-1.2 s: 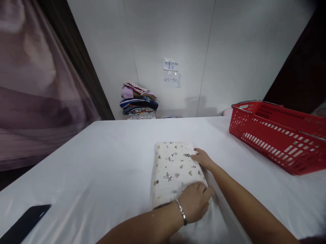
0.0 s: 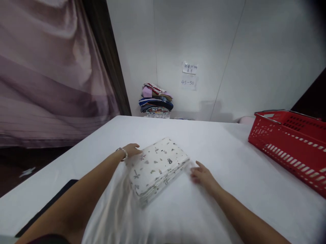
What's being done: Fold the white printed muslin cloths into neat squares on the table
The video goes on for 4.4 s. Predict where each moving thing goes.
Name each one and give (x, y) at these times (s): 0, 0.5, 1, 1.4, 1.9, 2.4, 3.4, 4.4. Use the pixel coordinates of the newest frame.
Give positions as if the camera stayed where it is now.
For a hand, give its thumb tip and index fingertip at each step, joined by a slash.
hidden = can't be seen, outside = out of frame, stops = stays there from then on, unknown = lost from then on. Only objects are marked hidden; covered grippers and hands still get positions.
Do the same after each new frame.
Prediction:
folded white printed muslin cloth: (157, 166) (158, 164) (160, 166) (159, 167) (160, 167) (158, 167) (173, 127) (172, 158)
left hand: (143, 152)/(142, 148) (150, 188)/(149, 177) (149, 199)/(154, 191) (141, 197)/(142, 193) (139, 186)/(137, 194) (144, 189)/(136, 204) (148, 132)/(149, 133) (147, 164)/(144, 168)
right hand: (191, 168)/(195, 162) (183, 154)/(187, 158) (185, 158)/(187, 154) (184, 159)/(187, 160) (184, 155)/(182, 155) (182, 148)/(180, 145) (199, 135)/(199, 128) (177, 184)/(173, 168)

